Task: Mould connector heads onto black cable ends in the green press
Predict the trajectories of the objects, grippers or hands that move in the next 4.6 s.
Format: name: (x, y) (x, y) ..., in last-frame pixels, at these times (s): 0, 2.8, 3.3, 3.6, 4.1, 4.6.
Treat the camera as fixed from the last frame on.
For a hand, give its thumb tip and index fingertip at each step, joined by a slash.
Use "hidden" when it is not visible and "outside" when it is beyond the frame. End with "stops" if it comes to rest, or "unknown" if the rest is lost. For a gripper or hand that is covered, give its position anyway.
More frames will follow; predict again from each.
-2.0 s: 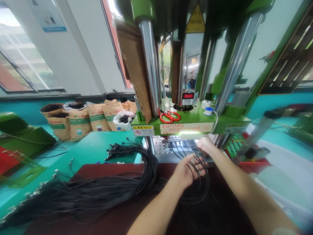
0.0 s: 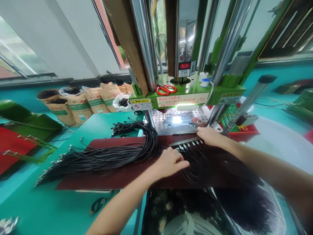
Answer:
metal connector jig bar: (186, 142) (184, 116) (184, 116) hidden hidden hidden
bunch of black cables with metal plugs: (192, 162) (184, 135) stops
left hand: (188, 162)/(182, 163) (175, 118)/(175, 117) (176, 117)/(176, 117) (175, 117)/(176, 116) (181, 115)/(181, 114) (180, 113)/(180, 116)
right hand: (204, 137)/(201, 138) (189, 113)/(186, 113) (187, 114)/(185, 116) (187, 113)/(184, 112) (185, 114)/(182, 114) (179, 114)/(180, 115)

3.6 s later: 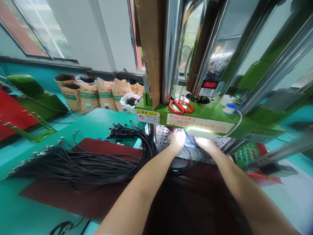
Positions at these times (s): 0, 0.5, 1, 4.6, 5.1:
bunch of black cables with metal plugs: (187, 161) (188, 163) (187, 161) (194, 167) (194, 167)
left hand: (181, 135)/(182, 133) (189, 135)/(188, 133) (187, 133)/(186, 135) (124, 214)/(120, 203) (124, 214)/(119, 204)
right hand: (195, 133)/(191, 131) (193, 134)/(190, 133) (186, 133)/(187, 134) outside/(242, 231) outside

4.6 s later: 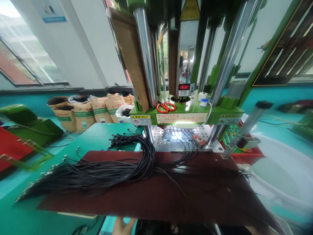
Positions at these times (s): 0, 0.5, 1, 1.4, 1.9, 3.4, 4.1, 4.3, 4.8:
small bunch of black metal-tipped cables: (215, 171) (215, 171) (215, 171) (215, 171) (215, 171) (230, 197) (270, 189) (254, 180) (251, 179)
few loose black metal-tipped cables: hidden hidden hidden hidden hidden hidden (289, 211) (284, 213) (263, 207)
left hand: (134, 211)/(130, 205) (134, 211)/(129, 205) (136, 214)/(129, 207) (135, 214)/(129, 207) outside/(132, 223) (200, 192)/(205, 190) (256, 192)/(246, 192) (249, 181)/(242, 185) (251, 186)/(249, 180)
right hand: (244, 217)/(236, 201) (246, 219)/(246, 223) (247, 222)/(247, 228) (247, 222)/(247, 226) outside/(230, 232) (252, 180)/(245, 168) outside/(288, 178) (308, 201)/(290, 191) (297, 203)/(285, 184)

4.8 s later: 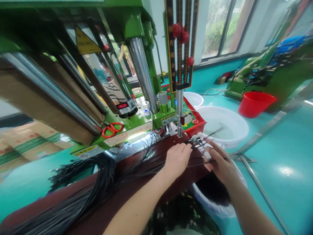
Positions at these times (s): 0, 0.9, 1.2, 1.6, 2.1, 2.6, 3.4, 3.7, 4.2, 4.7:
small bunch of black metal-tipped cables: (186, 146) (175, 150) stops
few loose black metal-tipped cables: (200, 161) (208, 165) (211, 167) (197, 164) (178, 160) (134, 168) (162, 160) (160, 162) (185, 154) (183, 155)
left hand: (190, 150)/(191, 146) (186, 171)/(184, 166) (176, 149)/(172, 138) (172, 179)/(171, 178) (147, 181)/(147, 174) (71, 218)/(81, 198) (68, 219)/(82, 201) (119, 200)/(123, 184) (163, 162)/(164, 156) (162, 164)/(165, 164)

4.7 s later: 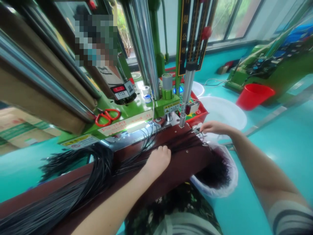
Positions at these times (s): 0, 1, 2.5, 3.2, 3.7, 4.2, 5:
small bunch of black metal-tipped cables: (179, 142) (179, 142) (167, 142) (164, 135) (179, 181) (179, 179) (187, 173)
few loose black metal-tipped cables: (186, 146) (182, 151) (172, 143) (165, 146) stops
left hand: (164, 155)/(166, 155) (151, 149)/(152, 144) (154, 163)/(155, 151) (156, 143)/(156, 144) (166, 215)/(167, 207) (182, 184)/(182, 192) (188, 173)/(185, 180)
right hand: (203, 132)/(201, 134) (189, 152)/(184, 150) (177, 148)/(173, 147) (179, 155)/(175, 151) (174, 164)/(162, 165) (171, 148)/(162, 148) (174, 151)/(166, 152)

